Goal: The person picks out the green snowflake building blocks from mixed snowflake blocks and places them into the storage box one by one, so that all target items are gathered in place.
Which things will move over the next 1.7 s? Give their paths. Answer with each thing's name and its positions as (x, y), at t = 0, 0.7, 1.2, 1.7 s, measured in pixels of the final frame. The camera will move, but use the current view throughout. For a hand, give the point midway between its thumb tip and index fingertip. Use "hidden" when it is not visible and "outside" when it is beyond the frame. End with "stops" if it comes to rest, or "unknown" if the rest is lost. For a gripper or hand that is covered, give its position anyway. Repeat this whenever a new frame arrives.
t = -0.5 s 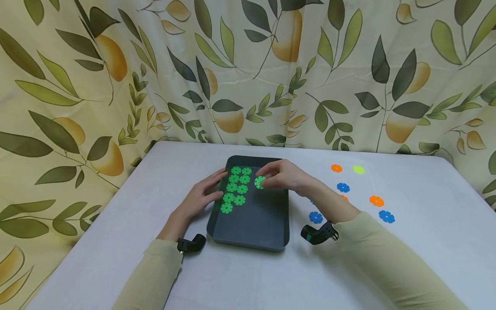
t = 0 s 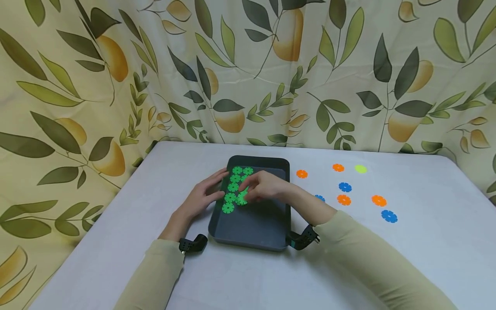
green snowflake block: (244, 196) (239, 210) stops
right hand: (251, 194) (249, 206) (253, 204) (253, 197)

